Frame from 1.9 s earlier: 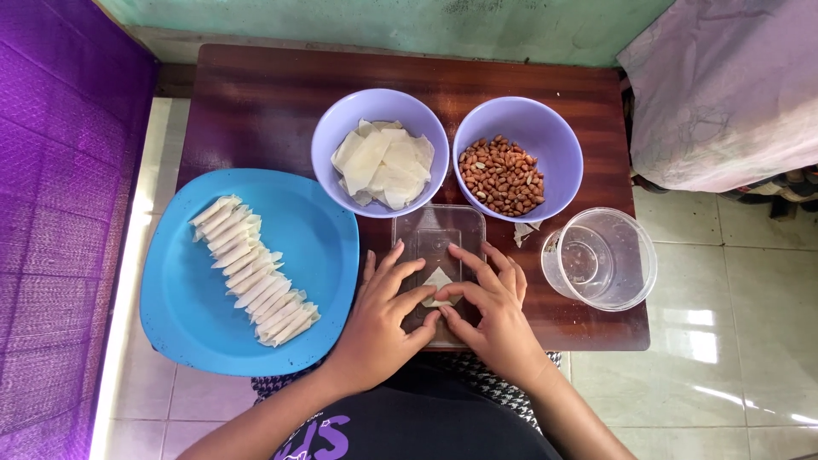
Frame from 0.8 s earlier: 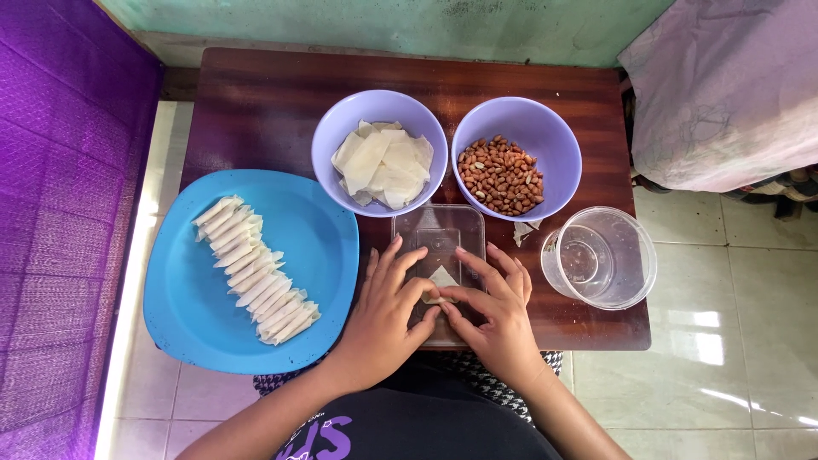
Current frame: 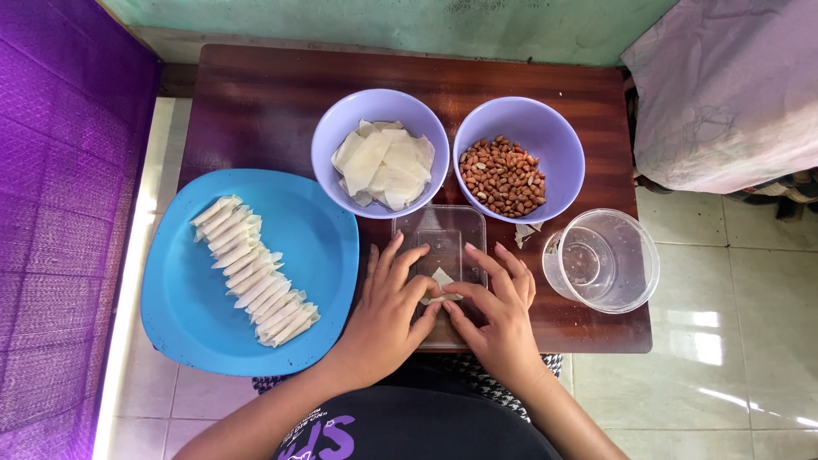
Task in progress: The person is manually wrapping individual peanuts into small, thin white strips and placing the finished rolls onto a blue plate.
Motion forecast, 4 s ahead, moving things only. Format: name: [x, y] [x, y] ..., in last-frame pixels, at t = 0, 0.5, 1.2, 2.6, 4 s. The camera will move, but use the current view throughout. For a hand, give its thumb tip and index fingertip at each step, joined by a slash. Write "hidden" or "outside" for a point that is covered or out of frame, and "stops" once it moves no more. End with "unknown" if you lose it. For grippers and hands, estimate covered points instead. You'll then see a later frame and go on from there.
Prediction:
left hand: [437, 303]/[431, 299] [437, 302]/[432, 298] [436, 298]/[432, 292] [432, 299]/[445, 281] [432, 304]/[441, 295]
right hand: [448, 302]/[445, 290] [447, 305]/[444, 301] [446, 299]/[441, 293] [441, 301]/[450, 295] [555, 277]/[564, 280]

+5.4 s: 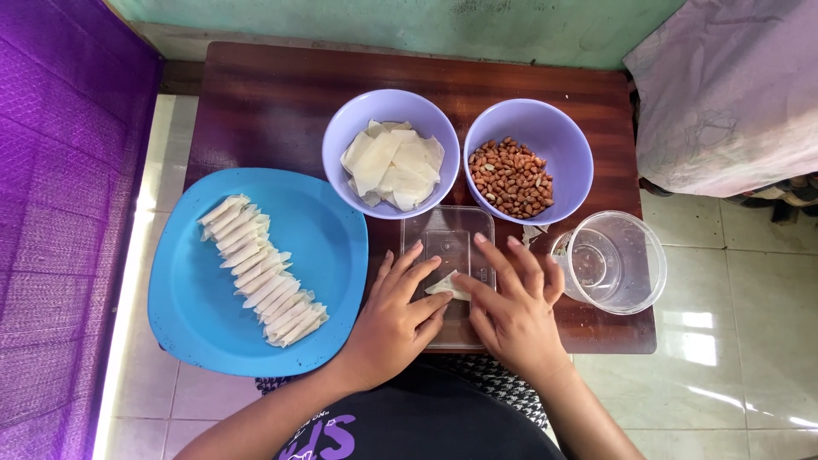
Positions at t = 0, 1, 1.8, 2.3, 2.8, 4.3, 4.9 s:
right hand: [473, 299]/[457, 281] [455, 299]/[452, 294] [458, 300]/[455, 297] [456, 298]/[455, 293] [460, 291]/[455, 286] stops

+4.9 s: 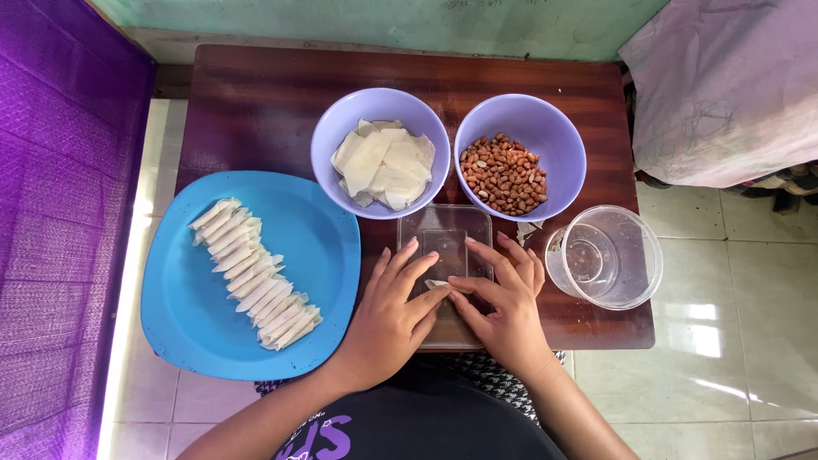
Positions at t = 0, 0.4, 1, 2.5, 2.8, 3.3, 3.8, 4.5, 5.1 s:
small white rolled peanut wrapper: [438, 284] [444, 285] hidden [340, 344] [245, 313] [184, 235] [198, 221] [204, 222] hidden
left hand: [433, 304]/[449, 286] [433, 301]/[447, 285] [447, 319]/[457, 297] [343, 356]/[348, 327] [251, 327]/[246, 296] [165, 245]/[167, 226] [179, 234]/[178, 230] [194, 227]/[189, 231] [269, 217]/[266, 203]
right hand: [452, 291]/[451, 284] [453, 293]/[452, 284] [454, 314]/[449, 306] [354, 348]/[344, 338] [261, 322]/[248, 305] [190, 231]/[172, 228] [208, 219]/[192, 216] [211, 219]/[202, 219] [359, 187]/[341, 179]

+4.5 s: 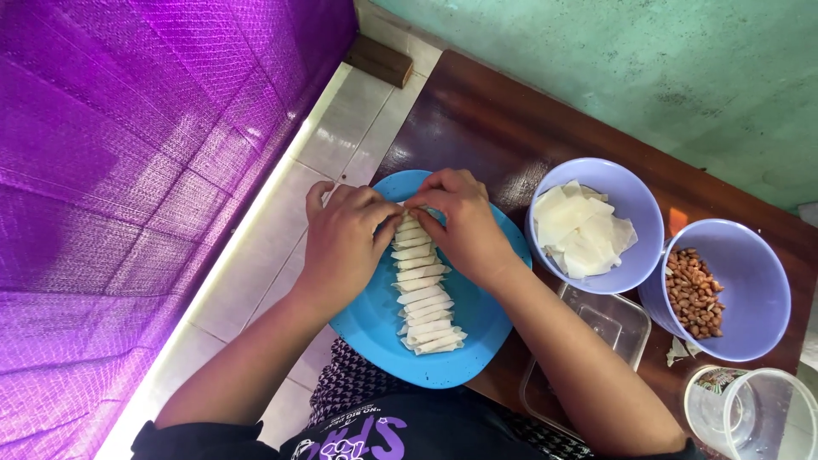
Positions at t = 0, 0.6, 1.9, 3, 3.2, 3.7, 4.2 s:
thin white triangular wrapper sheet: hidden [587, 217] [609, 351] [591, 352] stops
left hand: [408, 215]/[400, 216] [494, 244]/[500, 231] [615, 318]/[623, 316] [570, 408]/[586, 357] [567, 408]/[588, 355] [567, 410]/[584, 365] [697, 348]/[714, 309]
right hand: [413, 211]/[408, 208] [598, 258]/[588, 245] [618, 352]/[619, 333] [610, 387]/[616, 362] [611, 390]/[616, 366] [603, 407]/[602, 385] [796, 403]/outside

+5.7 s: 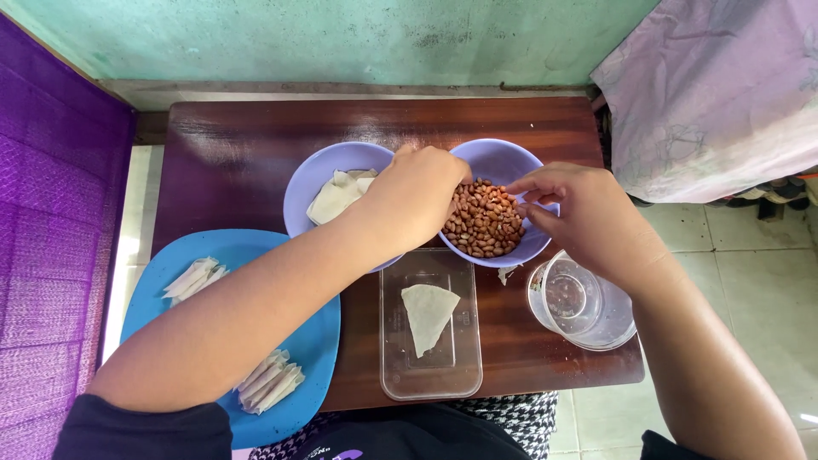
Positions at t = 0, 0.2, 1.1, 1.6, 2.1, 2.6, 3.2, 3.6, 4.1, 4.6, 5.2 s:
left hand: [445, 209]/[452, 191] [442, 207]/[448, 194] [462, 192]/[469, 184] [455, 204]/[458, 189] [453, 207]/[457, 196] [458, 208]/[462, 207] [485, 309]/[504, 263] [435, 369]/[447, 344] [418, 361]/[419, 332] [418, 358]/[419, 348] [418, 351]/[416, 346]
right hand: [526, 212]/[514, 193] [526, 210]/[511, 192] [493, 211]/[490, 188] [520, 219]/[506, 202] [517, 218]/[507, 200] [497, 227]/[491, 215] [501, 322]/[492, 300] [452, 351]/[446, 322] [433, 350]/[429, 341] [425, 347]/[420, 328] [423, 355]/[419, 340]

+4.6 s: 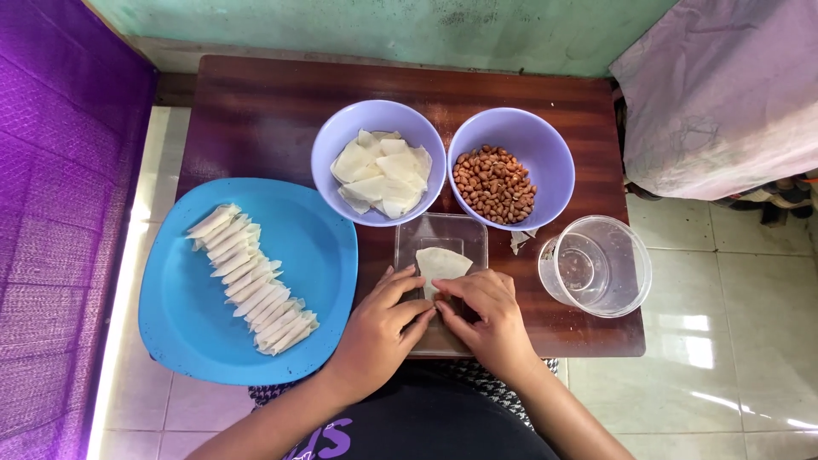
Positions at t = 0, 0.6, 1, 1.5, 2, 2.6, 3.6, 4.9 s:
left hand: [431, 312]/[432, 304] [432, 305]/[430, 301] [438, 300]/[432, 294] [431, 304]/[437, 296] [434, 302]/[433, 293] [428, 301]/[436, 280] [431, 300]/[429, 294] [431, 297]/[435, 279]

